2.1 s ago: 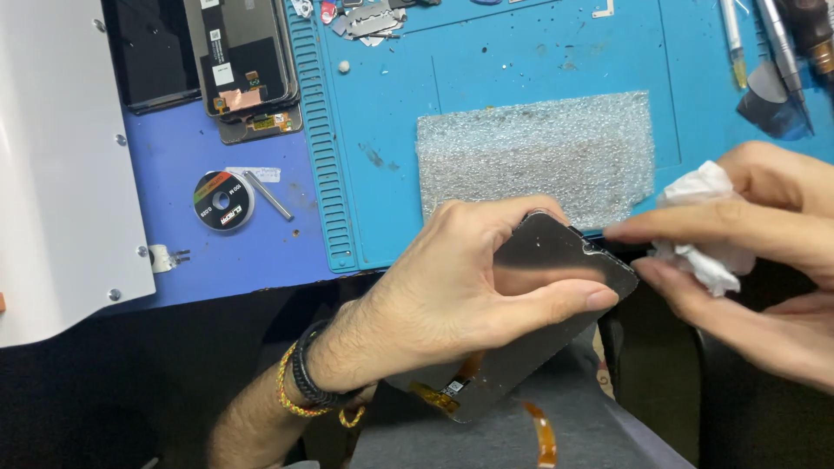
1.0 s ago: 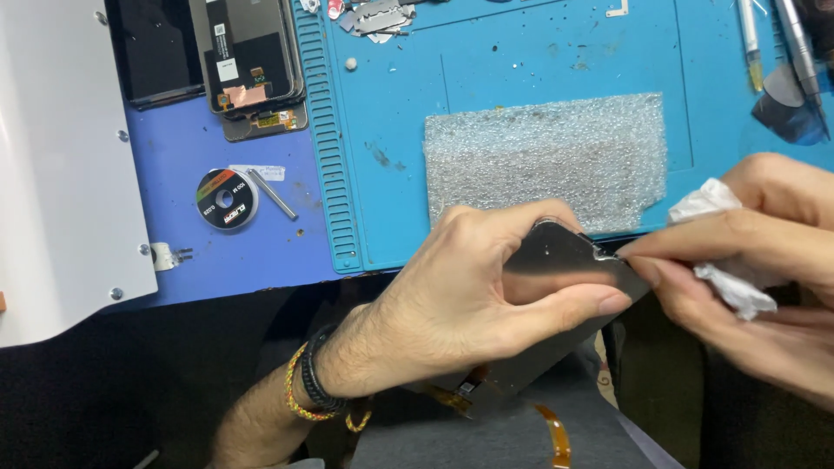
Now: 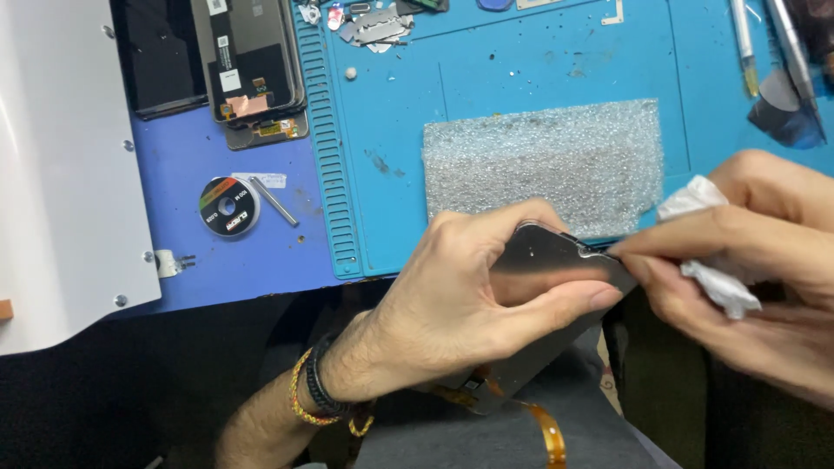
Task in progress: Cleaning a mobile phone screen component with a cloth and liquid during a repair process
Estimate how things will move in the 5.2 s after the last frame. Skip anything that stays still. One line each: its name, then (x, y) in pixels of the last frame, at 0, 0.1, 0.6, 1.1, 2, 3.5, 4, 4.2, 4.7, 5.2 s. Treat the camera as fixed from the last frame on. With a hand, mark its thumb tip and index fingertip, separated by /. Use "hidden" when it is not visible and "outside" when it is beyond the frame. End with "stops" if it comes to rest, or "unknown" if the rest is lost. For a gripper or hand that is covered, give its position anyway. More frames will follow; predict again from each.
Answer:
phone screen panel with flex cable: (528, 319) (525, 320) (514, 316) (518, 316) (510, 318) (519, 336) (520, 338) (520, 346) (530, 351) (503, 189)
crumpled white cleaning cloth: (710, 248) (676, 232) (666, 227) (668, 227) (644, 242) (670, 235) (654, 267) (698, 228) (652, 257) (669, 241)
left hand: (605, 294)/(569, 266) (605, 296)/(560, 265) (593, 293)/(556, 261) (598, 289)/(562, 264) (591, 284)/(557, 270) (611, 315)/(572, 294) (581, 305)/(551, 299) (619, 340)/(586, 308) (628, 363)/(530, 317) (502, 309)/(504, 191)
right hand: (641, 264)/(616, 249) (644, 267)/(615, 253) (627, 258)/(602, 246) (633, 258)/(608, 250) (601, 256)/(598, 228) (596, 258)/(598, 267) (600, 261)/(611, 262) (643, 245)/(647, 253) (597, 295)/(604, 297) (661, 217)/(651, 237)

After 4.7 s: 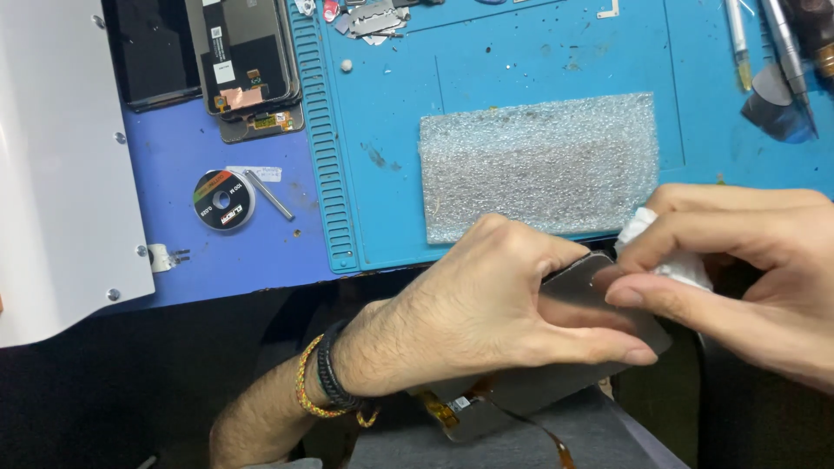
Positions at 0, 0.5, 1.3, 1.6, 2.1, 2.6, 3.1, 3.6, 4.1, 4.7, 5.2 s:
phone screen panel with flex cable: (541, 345) (515, 184) (487, 103) (483, 100) (444, 72) (460, 86) (468, 83) (473, 88) (470, 90) (477, 89) (482, 98)
crumpled white cleaning cloth: (662, 254) (680, 238) (686, 207) (689, 199) (647, 224) (633, 204) (635, 205) (637, 210) (640, 160) (608, 209) (612, 222)
left hand: (639, 358)/(541, 312) (516, 301)/(518, 185) (594, 134)/(575, 106) (574, 117)/(561, 112) (536, 83)/(512, 57) (556, 106)/(540, 79) (573, 115)/(553, 78) (575, 122)/(559, 105) (557, 115)/(542, 90) (566, 111)/(546, 87) (567, 113)/(553, 110)
right hand: (606, 292)/(613, 294) (673, 215)/(661, 235) (642, 218)/(637, 222) (629, 191)/(622, 199) (616, 234)/(604, 224) (633, 199)/(657, 162) (626, 207)/(661, 184) (627, 212)/(630, 188) (652, 172)/(664, 128) (620, 207)/(616, 180) (606, 211)/(602, 202)

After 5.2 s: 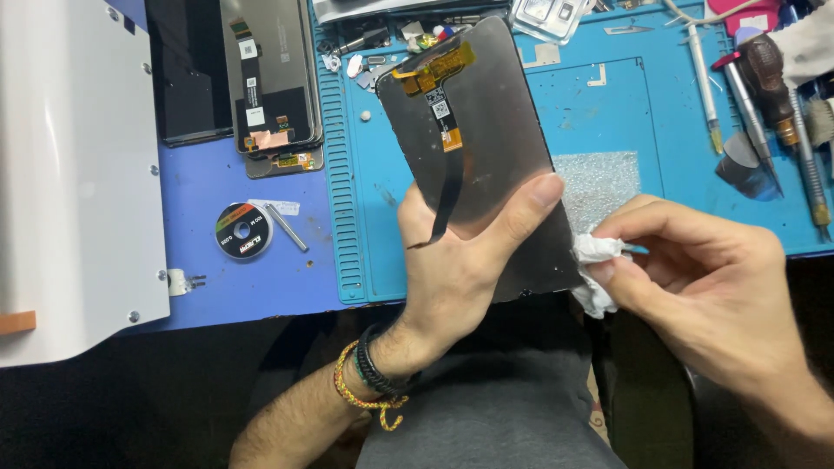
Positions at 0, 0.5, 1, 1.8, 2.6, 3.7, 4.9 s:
phone screen panel with flex cable: (482, 163) (510, 225) (525, 255) (514, 250) (409, 174) (436, 267) (578, 280)
crumpled white cleaning cloth: (596, 270) (601, 229) (610, 241) (596, 204) (469, 426) outside outside
left hand: (552, 180)/(542, 175) (555, 231)/(539, 260) (554, 251)/(522, 184) (546, 236)/(524, 180) (417, 141)/(398, 110) (461, 324)/(423, 196) (443, 265)/(499, 231)
right hand: (590, 259)/(587, 251) (592, 219)/(606, 199) (603, 224)/(621, 238) (591, 200)/(610, 208) (525, 440)/(489, 402) outside (660, 298)/(631, 282)

